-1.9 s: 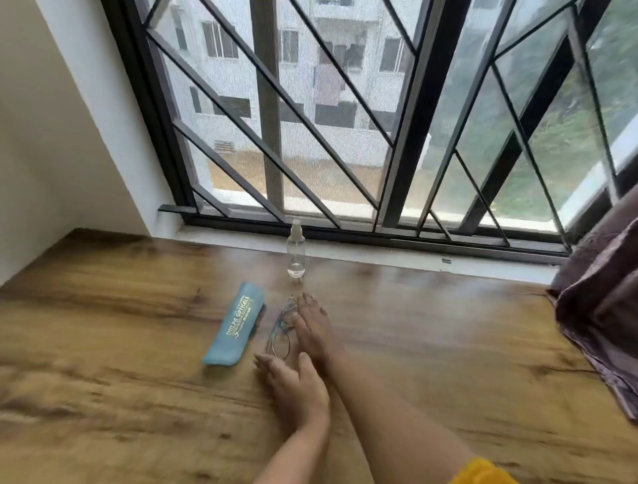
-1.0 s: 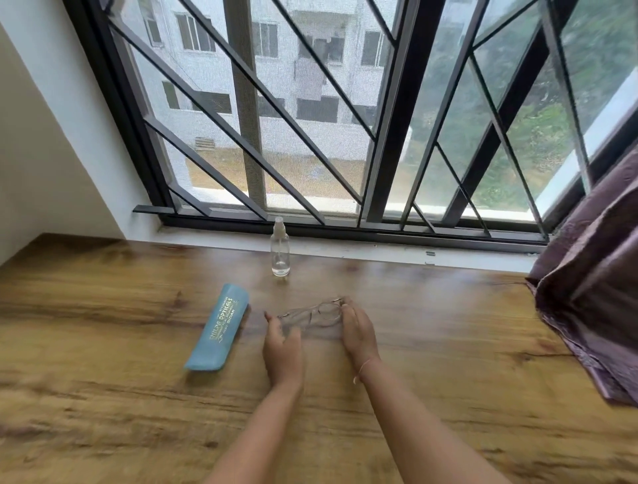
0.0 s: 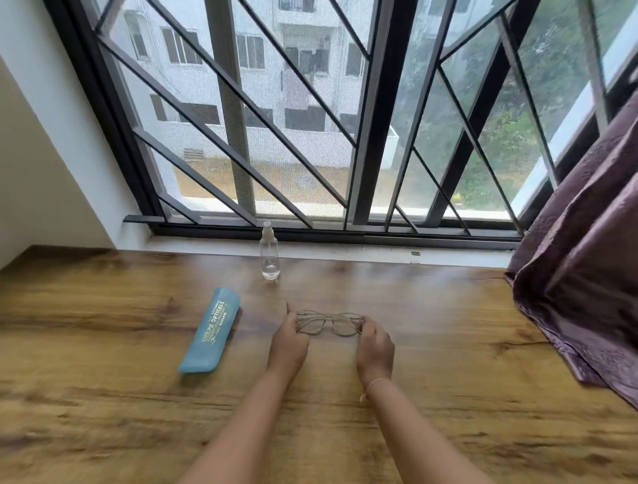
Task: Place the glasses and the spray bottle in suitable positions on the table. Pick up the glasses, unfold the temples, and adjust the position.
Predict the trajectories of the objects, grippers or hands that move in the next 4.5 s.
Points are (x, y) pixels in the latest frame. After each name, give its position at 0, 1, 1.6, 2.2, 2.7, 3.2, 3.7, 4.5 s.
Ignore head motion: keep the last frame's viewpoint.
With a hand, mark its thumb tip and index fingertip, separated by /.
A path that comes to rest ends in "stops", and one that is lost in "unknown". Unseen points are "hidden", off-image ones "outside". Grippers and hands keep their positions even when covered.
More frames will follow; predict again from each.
small clear spray bottle: (269, 253) (266, 246) (330, 241) (421, 301) (427, 312) (418, 310) stops
left hand: (301, 340)/(290, 302) (271, 271)/(268, 255) (327, 280)/(339, 245) (406, 339)/(404, 297) (416, 344)/(415, 306) (377, 331)/(374, 292) (283, 323)/(283, 310) (290, 325)/(295, 310)
right hand: (369, 321)/(354, 319) (263, 266)/(262, 260) (330, 265)/(320, 253) (418, 334)/(402, 301) (416, 344)/(399, 313) (440, 314)/(454, 289) (358, 329)/(357, 309) (368, 333)/(357, 315)

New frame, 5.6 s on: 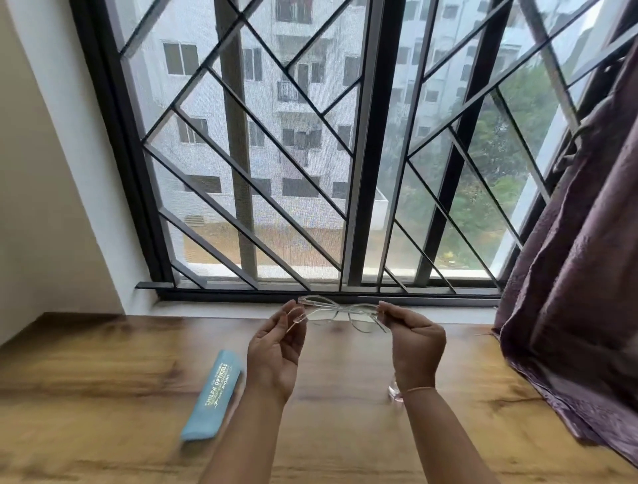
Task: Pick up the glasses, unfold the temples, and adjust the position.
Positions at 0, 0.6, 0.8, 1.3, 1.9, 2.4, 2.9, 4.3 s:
clear-framed eyeglasses: (341, 313) (349, 302) (351, 323) (339, 342) (349, 344) (333, 339) (331, 340) (318, 331)
left hand: (292, 318)/(296, 304) (337, 313)/(340, 304) (321, 324)/(325, 327) (312, 342)/(320, 336) (338, 335)/(342, 333) (313, 311)/(316, 305) (280, 322)/(282, 300) (284, 322)/(282, 310)
right hand: (383, 316)/(383, 302) (327, 354)/(325, 334) (359, 343)/(361, 326) (360, 342)/(352, 329) (358, 344)/(347, 335) (368, 343)/(354, 332) (369, 341)/(357, 330) (333, 315)/(327, 311)

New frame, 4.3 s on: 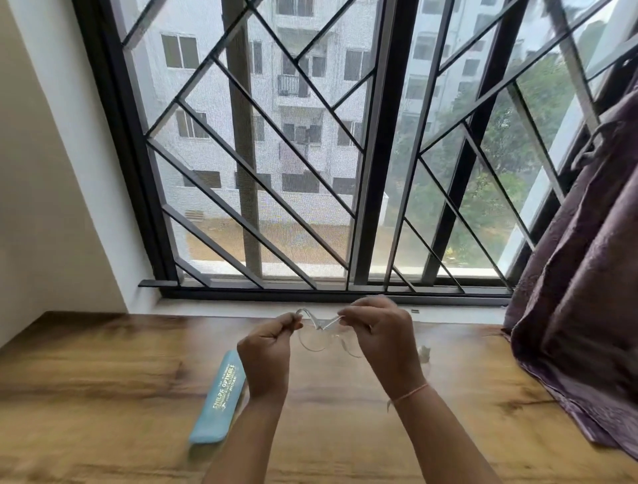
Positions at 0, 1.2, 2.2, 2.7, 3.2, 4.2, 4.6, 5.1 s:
clear-framed eyeglasses: (332, 334) (351, 362) (357, 327) (374, 349) (351, 351) (341, 403) stops
left hand: (294, 325)/(292, 312) (345, 362)/(335, 352) (366, 370)/(372, 372) (345, 352)/(356, 340) (308, 337)/(309, 323) (298, 396)/(305, 383) (296, 393)/(303, 377) (289, 406)/(307, 380)
right hand: (346, 317)/(340, 314) (397, 320)/(397, 307) (389, 316)/(395, 301) (404, 328)/(413, 319) (388, 337)/(392, 333) (376, 396)/(374, 395) (382, 394)/(380, 407) (388, 415)/(377, 387)

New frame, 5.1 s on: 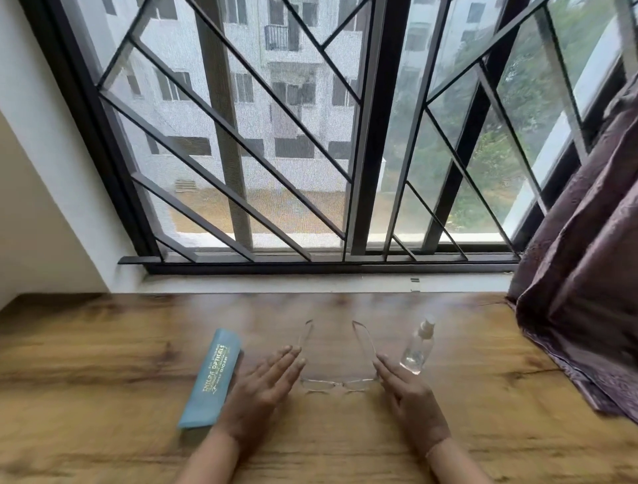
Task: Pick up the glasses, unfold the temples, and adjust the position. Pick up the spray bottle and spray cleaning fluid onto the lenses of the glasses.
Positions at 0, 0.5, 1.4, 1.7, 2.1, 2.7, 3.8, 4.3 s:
clear-framed eyeglasses: (338, 382) (338, 380) (339, 316) (334, 315) (335, 314) (341, 304) (360, 279) (356, 280)
small clear spray bottle: (418, 348) (418, 348) (418, 348) (418, 348) (419, 350) (442, 358) (427, 339) (457, 338)
left hand: (284, 385)/(302, 359) (295, 374)/(305, 364) (291, 312)/(295, 302) (286, 316)/(291, 305) (289, 315)/(293, 305) (295, 311)/(300, 304) (304, 281)/(315, 267) (302, 280)/(310, 267)
right hand: (388, 390)/(376, 362) (381, 366)/(374, 358) (396, 316)/(386, 299) (424, 334)/(457, 308) (410, 343)/(444, 308) (429, 322)/(472, 273) (393, 317)/(424, 279) (425, 311)/(452, 280)

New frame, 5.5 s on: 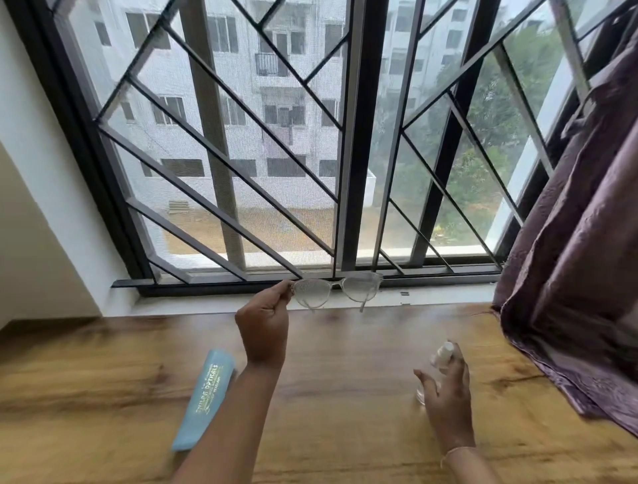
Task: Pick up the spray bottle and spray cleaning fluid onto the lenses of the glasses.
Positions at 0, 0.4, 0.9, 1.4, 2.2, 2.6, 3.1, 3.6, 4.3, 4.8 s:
clear-framed eyeglasses: (336, 289) (324, 276) (305, 278) (330, 312) (341, 275) (342, 275) (342, 281) stops
small clear spray bottle: (435, 372) (440, 369) (440, 369) (440, 369) (440, 369) (440, 367) (388, 340) (371, 331) (423, 333) (423, 334)
left hand: (286, 290)/(286, 278) (303, 308)/(307, 293) (337, 322)/(339, 314) (263, 304)/(259, 279) (293, 275)/(294, 270) (294, 267)/(296, 261) (299, 277)/(303, 271) (298, 276)/(301, 270) (292, 275)/(297, 270) (290, 277)/(295, 271)
right hand: (418, 376)/(446, 341) (417, 347)/(461, 335) (366, 319)/(358, 309) (398, 300)/(389, 305) (415, 326)/(461, 295) (416, 370)/(448, 331) (359, 330)/(390, 289) (334, 322)/(366, 284) (380, 326)/(428, 289) (383, 323)/(427, 290)

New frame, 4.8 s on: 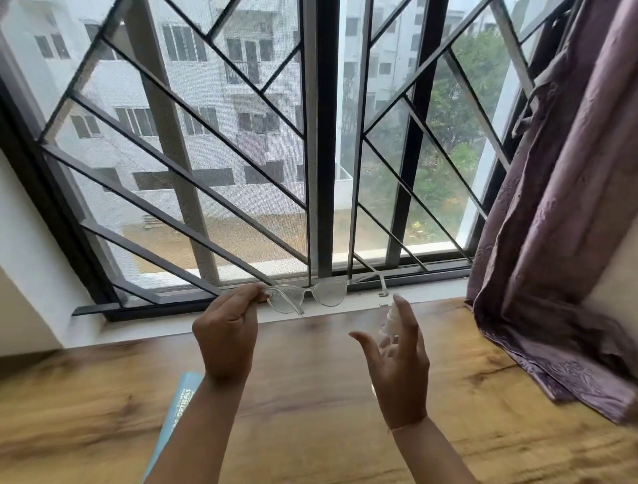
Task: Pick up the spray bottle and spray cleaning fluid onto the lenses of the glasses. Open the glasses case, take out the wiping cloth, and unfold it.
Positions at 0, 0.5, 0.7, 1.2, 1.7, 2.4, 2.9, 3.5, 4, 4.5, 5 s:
clear-framed eyeglasses: (308, 293) (305, 294) (305, 294) (311, 293) (303, 301) (302, 332) (310, 382) (315, 394) stops
small clear spray bottle: (389, 341) (421, 367) (423, 369) (423, 371) stops
left hand: (255, 293)/(260, 286) (253, 295)/(255, 285) (250, 293)/(254, 284) (264, 314)/(264, 304) (312, 341)/(312, 327) (241, 323)/(261, 330) (273, 383)/(277, 374) (276, 397)/(285, 384) (265, 402)/(268, 388) (204, 453)/(132, 456) (196, 469)/(112, 457)
right hand: (353, 331)/(394, 294) (404, 371)/(426, 346) (403, 374)/(429, 346) (380, 341)/(413, 312) (315, 342)/(313, 326) (341, 338)/(340, 332) (349, 375)/(345, 375) (358, 396)/(349, 385) (381, 397)/(357, 372) (244, 404)/(234, 391) (219, 447)/(199, 409)

